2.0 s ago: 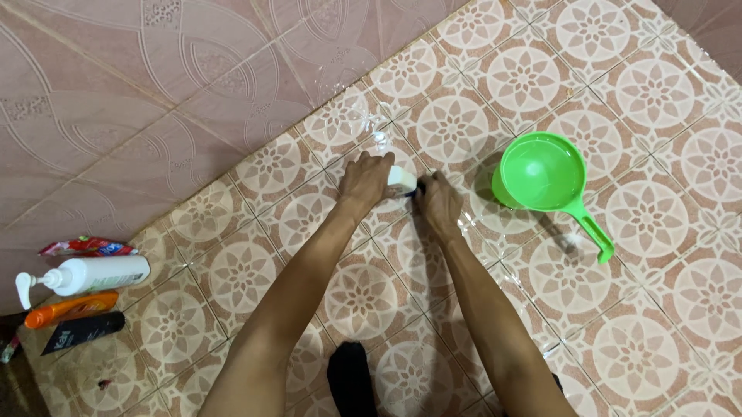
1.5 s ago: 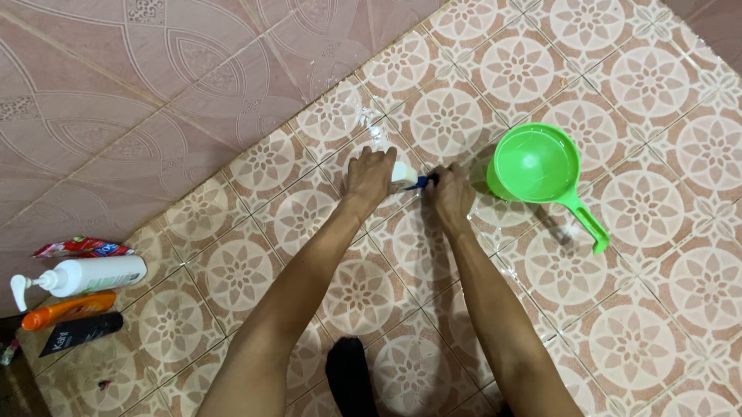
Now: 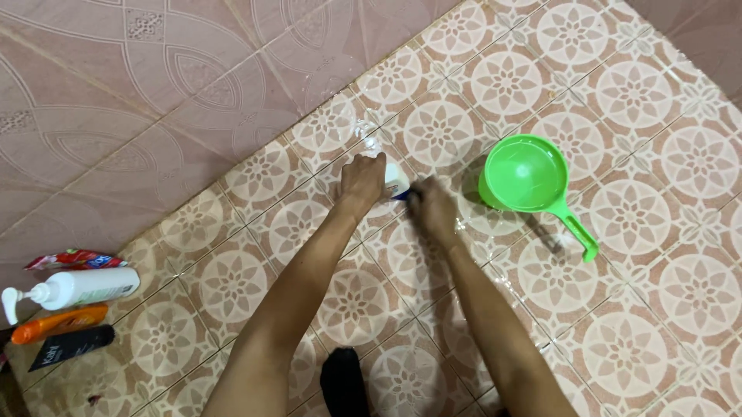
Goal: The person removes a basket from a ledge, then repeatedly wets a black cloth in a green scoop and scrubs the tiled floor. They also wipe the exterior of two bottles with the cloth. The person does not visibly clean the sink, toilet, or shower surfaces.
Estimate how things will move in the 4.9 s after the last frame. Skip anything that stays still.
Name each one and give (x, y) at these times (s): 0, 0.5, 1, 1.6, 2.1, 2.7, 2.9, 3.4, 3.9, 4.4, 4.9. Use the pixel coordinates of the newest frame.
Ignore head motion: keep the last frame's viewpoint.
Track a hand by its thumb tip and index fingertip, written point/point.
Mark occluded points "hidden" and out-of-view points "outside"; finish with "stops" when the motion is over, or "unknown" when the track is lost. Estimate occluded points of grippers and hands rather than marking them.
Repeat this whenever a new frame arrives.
white bottle with blue flip cap: (393, 178) (395, 180) (396, 182) (404, 183) (393, 174) (392, 163) (385, 172) (387, 157) (395, 157) stops
black cloth: (414, 193) (420, 192) (417, 200) (430, 194) (416, 210) (420, 198) (414, 198) (414, 193) (404, 194) stops
left hand: (383, 185)/(382, 172) (382, 182)/(382, 171) (383, 182)/(384, 170) (389, 178)/(406, 159) (416, 180)/(385, 144) (385, 186)/(403, 144) (382, 186)/(390, 154) (385, 171)/(385, 132) (389, 172)/(392, 133) stops
right hand: (413, 197)/(411, 190) (412, 195)/(415, 185) (411, 204)/(412, 196) (423, 202)/(425, 191) (411, 217)/(410, 211) (419, 198)/(411, 191) (413, 201)/(410, 186) (406, 199)/(410, 186) (390, 197)/(394, 187) (397, 189)/(400, 180) (394, 195)/(396, 188)

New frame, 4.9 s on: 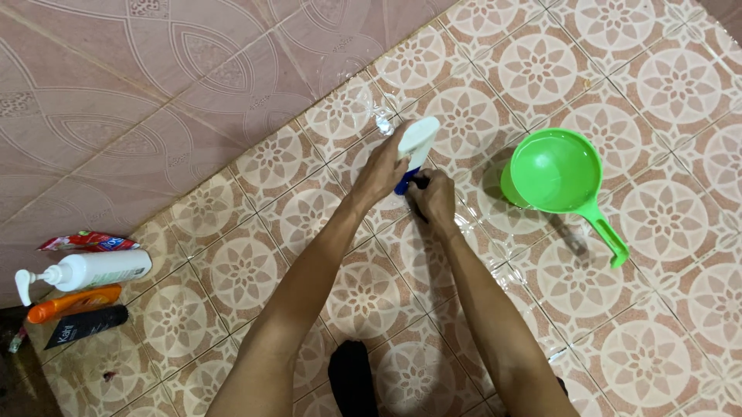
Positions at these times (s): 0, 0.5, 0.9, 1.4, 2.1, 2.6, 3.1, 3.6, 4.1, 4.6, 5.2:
white bottle with blue flip cap: (416, 144) (413, 146) (395, 136) (399, 158) (406, 162) (408, 169) (405, 147) (456, 126) (468, 141) stops
black cloth: (420, 184) (416, 208) (416, 199) (438, 184) (430, 182) (444, 177) (460, 217) stops
green plastic water scoop: (554, 171) (554, 171) (554, 171) (554, 171) (554, 171) (554, 171) (554, 171) (554, 171) (548, 171) (540, 167) (543, 86)
left hand: (409, 159)/(414, 118) (406, 162)/(409, 123) (398, 156)/(394, 112) (384, 168)/(394, 139) (406, 172)/(399, 145) (406, 176)/(394, 144) (409, 144)/(389, 129) (455, 147)/(444, 116) (458, 158)/(459, 130) (438, 144)/(449, 124) (464, 137)/(469, 119)
right hand: (410, 185)/(412, 177) (410, 192)/(411, 185) (407, 202)/(404, 193) (425, 189)/(425, 183) (421, 186)/(424, 175) (440, 183)/(446, 173) (492, 167)/(497, 157) (570, 137)/(585, 122) (573, 149)/(588, 157) (554, 193)/(558, 208) (547, 131)/(556, 139)

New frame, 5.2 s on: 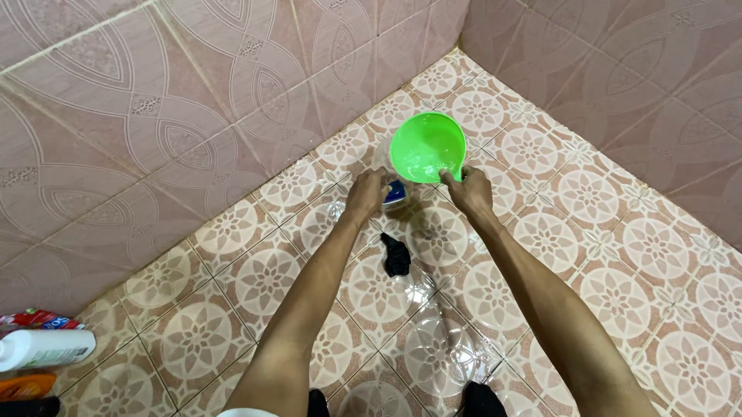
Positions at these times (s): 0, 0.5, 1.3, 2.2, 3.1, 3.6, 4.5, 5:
white bottle with blue flip cap: (395, 196) (397, 193) (399, 196) (378, 197) (389, 189) stops
green plastic water scoop: (428, 148) (441, 154) (455, 170) (442, 163) (465, 185) stops
white pump bottle: (43, 349) (43, 349) (43, 349) (43, 349) (43, 349) (43, 349) (43, 349) (56, 334)
left hand: (388, 191)/(389, 178) (395, 190)/(396, 177) (390, 203)/(387, 186) (374, 202)/(375, 183) (379, 200)/(378, 185) (367, 215)/(362, 184) (71, 406)/(50, 399) (73, 343)/(8, 350)
right hand: (439, 178)/(449, 184) (454, 182)/(464, 189) (470, 195)/(474, 202) (462, 189)/(470, 196) (485, 204)/(480, 219) (481, 188)/(496, 190) (111, 328)/(107, 323) (71, 341)/(40, 320)

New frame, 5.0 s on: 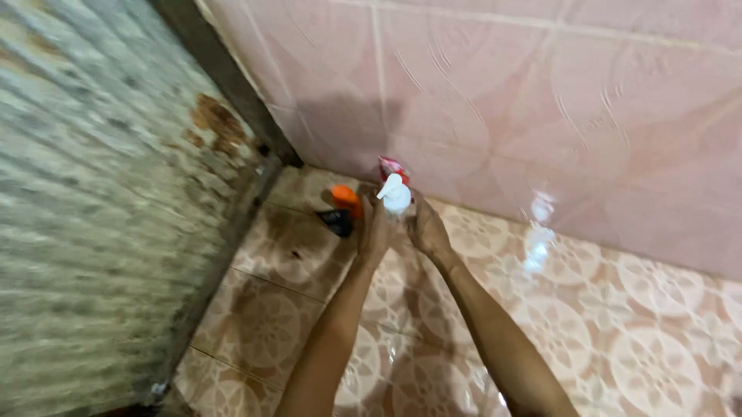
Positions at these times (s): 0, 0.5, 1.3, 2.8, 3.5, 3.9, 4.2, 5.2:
black cloth: hidden hidden outside outside outside outside (741, 413) outside
white pump bottle: (395, 199) (573, 276) (698, 398) (703, 365) (695, 365) (686, 360) (680, 353) (681, 355)
left hand: (399, 217)/(377, 185) (569, 301)/(580, 256) outside/(725, 409) (721, 394)/(726, 361) (709, 386)/(717, 361) (696, 383)/(710, 353) (713, 390)/(703, 344) (697, 367)/(714, 345)
right hand: (410, 222)/(410, 190) (610, 311)/(611, 287) outside outside outside outside (741, 394)/outside (702, 403)/(706, 391)

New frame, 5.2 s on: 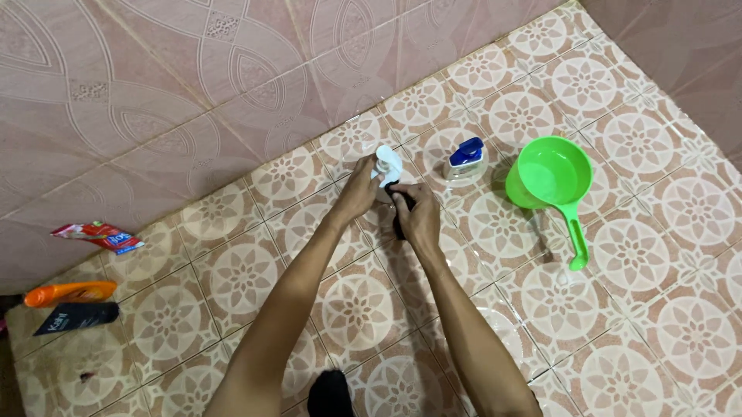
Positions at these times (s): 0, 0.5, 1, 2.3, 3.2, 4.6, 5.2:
black cloth: (399, 208) (405, 182) (407, 180) (402, 190) (406, 184) (408, 198) (406, 198)
left hand: (382, 177)/(381, 155) (377, 175)/(377, 159) (372, 176)/(380, 157) (389, 183)/(374, 165) (388, 187)/(382, 167) (399, 188)/(389, 154) (394, 186)/(384, 167)
right hand: (395, 197)/(391, 188) (400, 165)/(400, 156) (398, 167)/(395, 159) (402, 174)/(401, 154) (394, 167)/(392, 161) (402, 171)/(401, 163) (402, 174)/(405, 167)

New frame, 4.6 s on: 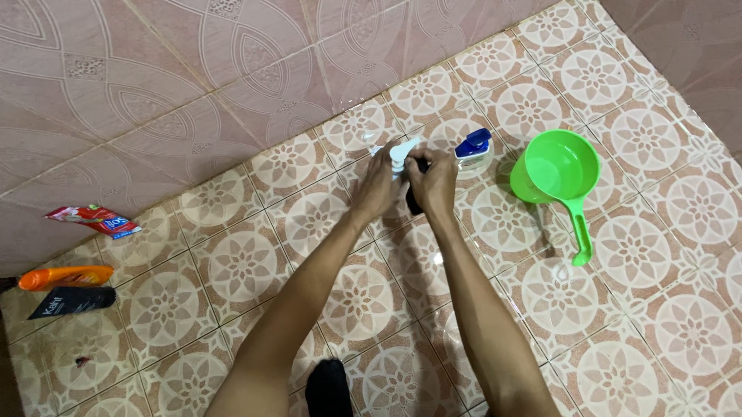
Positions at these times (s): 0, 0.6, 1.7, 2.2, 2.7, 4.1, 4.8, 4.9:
black cloth: (415, 189) (413, 189) (426, 194) (422, 199) (435, 197) (432, 183) stops
white pump bottle: (399, 166) (394, 173) (402, 176) (401, 177) (409, 178) (411, 172) (411, 169) (410, 166)
left hand: (406, 179)/(397, 144) (400, 177)/(391, 156) (402, 185)/(398, 158) (418, 179)/(410, 172) (414, 191)/(402, 165) (410, 178)/(410, 158) (417, 179)/(406, 146) (415, 181)/(401, 143)
right hand: (410, 161)/(409, 153) (410, 164)/(413, 157) (416, 168)/(417, 157) (417, 170)/(416, 160) (425, 166)/(423, 157) (424, 152)/(423, 145) (428, 152)/(432, 143) (433, 155)/(438, 147)

